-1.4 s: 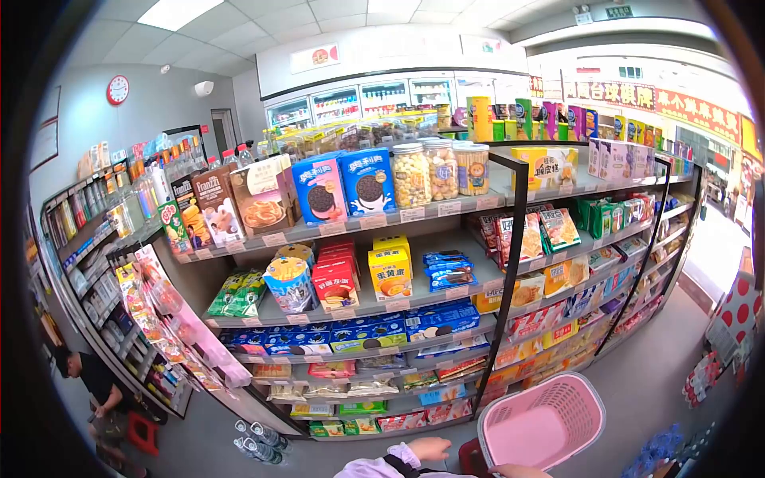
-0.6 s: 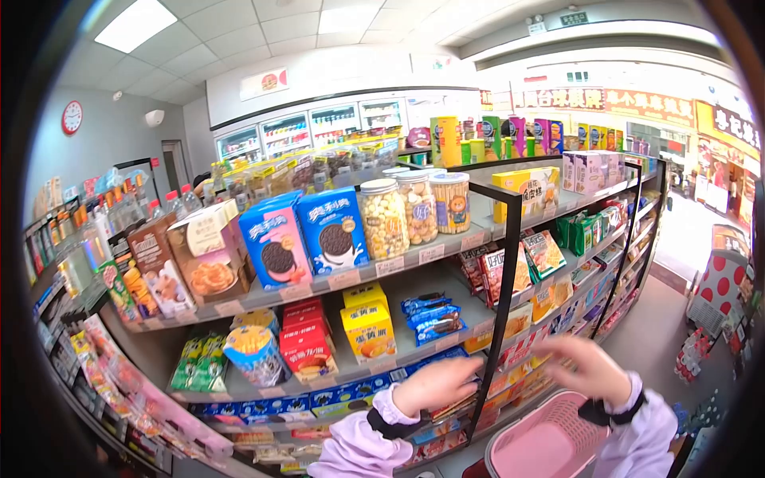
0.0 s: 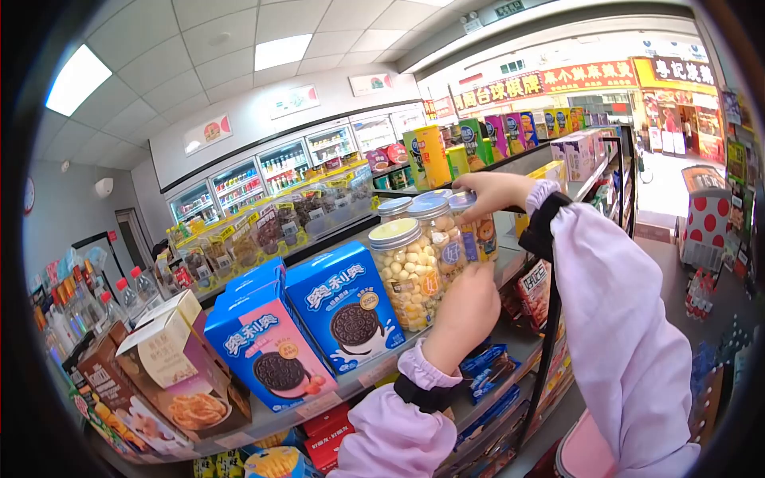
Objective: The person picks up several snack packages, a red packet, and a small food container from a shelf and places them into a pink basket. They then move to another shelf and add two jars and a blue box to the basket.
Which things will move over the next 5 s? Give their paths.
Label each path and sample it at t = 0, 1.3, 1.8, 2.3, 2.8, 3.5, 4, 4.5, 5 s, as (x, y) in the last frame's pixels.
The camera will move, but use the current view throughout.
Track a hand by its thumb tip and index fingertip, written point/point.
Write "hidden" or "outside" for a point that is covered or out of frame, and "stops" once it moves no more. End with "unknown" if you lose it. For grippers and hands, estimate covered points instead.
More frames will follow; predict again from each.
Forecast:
biscuit stick jar with white-rimmed blue lid: (476, 229) (599, 223) (641, 367) (625, 429) (600, 426) (597, 424) (610, 414) stops
left hand: (491, 285)/(488, 267) (586, 283)/(540, 233) (645, 392)/(637, 352) (629, 443)/(625, 414) (595, 454)/(589, 449) (583, 461)/(579, 458) (579, 455)/(576, 450) (566, 400)/(562, 384) (504, 291)/(494, 263)
right hand: (461, 221)/(458, 184) (612, 221)/(597, 152) (656, 381)/(663, 328) (634, 432)/(644, 401) (611, 428)/(620, 402) (604, 420)/(605, 408) (610, 423)/(608, 416) (610, 376)/(592, 367) (443, 214)/(449, 185)

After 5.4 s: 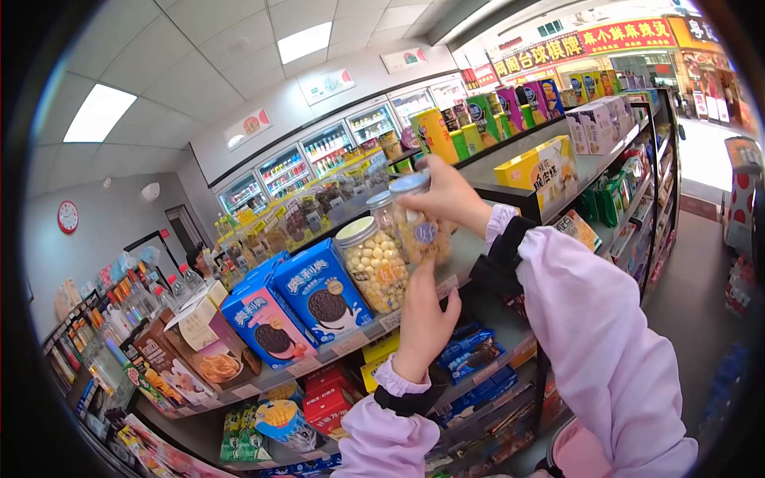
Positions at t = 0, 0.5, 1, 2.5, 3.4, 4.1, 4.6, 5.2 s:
pastel snack jar with light blue lid: (422, 222) (535, 279) (620, 405) (626, 420) hidden hidden hidden (627, 421)
yellow puff ball jar with yellow lid: (374, 265) (374, 265) (374, 265) (374, 265) (374, 265) (373, 267) (463, 288) (624, 415)
left hand: (451, 291)/(433, 258) (563, 332)/(515, 279) (615, 431)/(617, 390) (584, 464)/(586, 454) (483, 399)/(480, 376) (386, 328)/(371, 301) (477, 333)/(421, 289) (616, 441)/(610, 406)
right hand: (402, 200)/(420, 168) (545, 268)/(542, 203) (647, 403)/(647, 367) (623, 423)/(634, 405) (539, 406)/(528, 388) (349, 250)/(369, 208) (448, 272)/(466, 210) (639, 419)/(641, 382)

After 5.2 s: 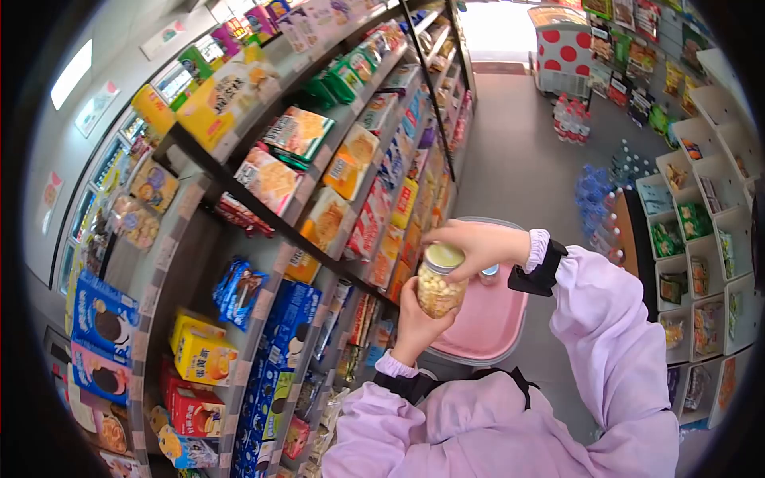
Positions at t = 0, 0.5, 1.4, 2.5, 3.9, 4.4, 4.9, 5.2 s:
yellow puff ball jar with yellow lid: (440, 281) (504, 281) stops
blue Oreo box: (105, 319) (105, 319) (105, 319) (105, 319) (110, 301) (410, 282) (465, 294) (455, 282)
left hand: (454, 309)/(417, 277) (475, 331)/(459, 310) (445, 348)/(437, 332) (231, 363)/(219, 344) (147, 344)/(109, 318) (401, 310)/(382, 273) (460, 322)/(443, 302) (454, 329)/(442, 316)
right hand: (453, 280)/(430, 241) (505, 282)/(501, 264) (497, 280)/(497, 279) (246, 306)/(228, 289) (98, 326)/(56, 304) (435, 292)/(410, 257) (480, 304)/(477, 289) (467, 294)/(466, 281)

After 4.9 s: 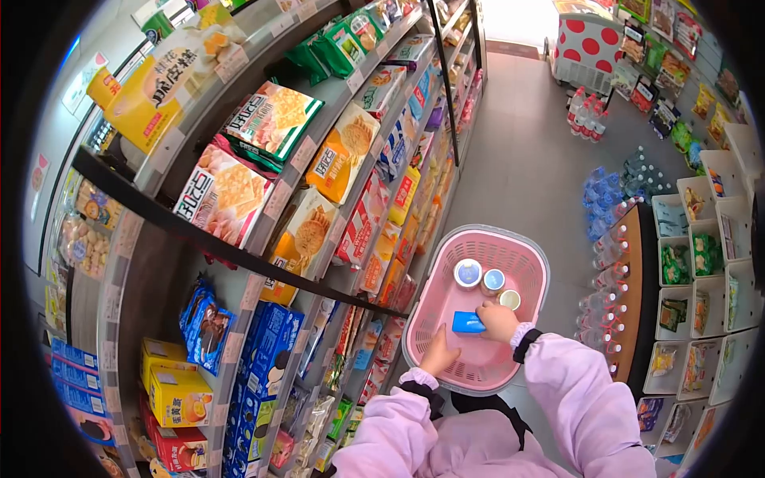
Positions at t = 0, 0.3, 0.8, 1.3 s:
blue Oreo box: (470, 323) (457, 301) (465, 294) (460, 311)
left hand: (460, 349)/(442, 323) (452, 354)/(439, 337) (448, 355)/(442, 343) (414, 375)/(414, 361)
right hand: (485, 333)/(482, 315) (469, 313)/(469, 299) (480, 298)/(479, 291) (427, 337)/(426, 329)

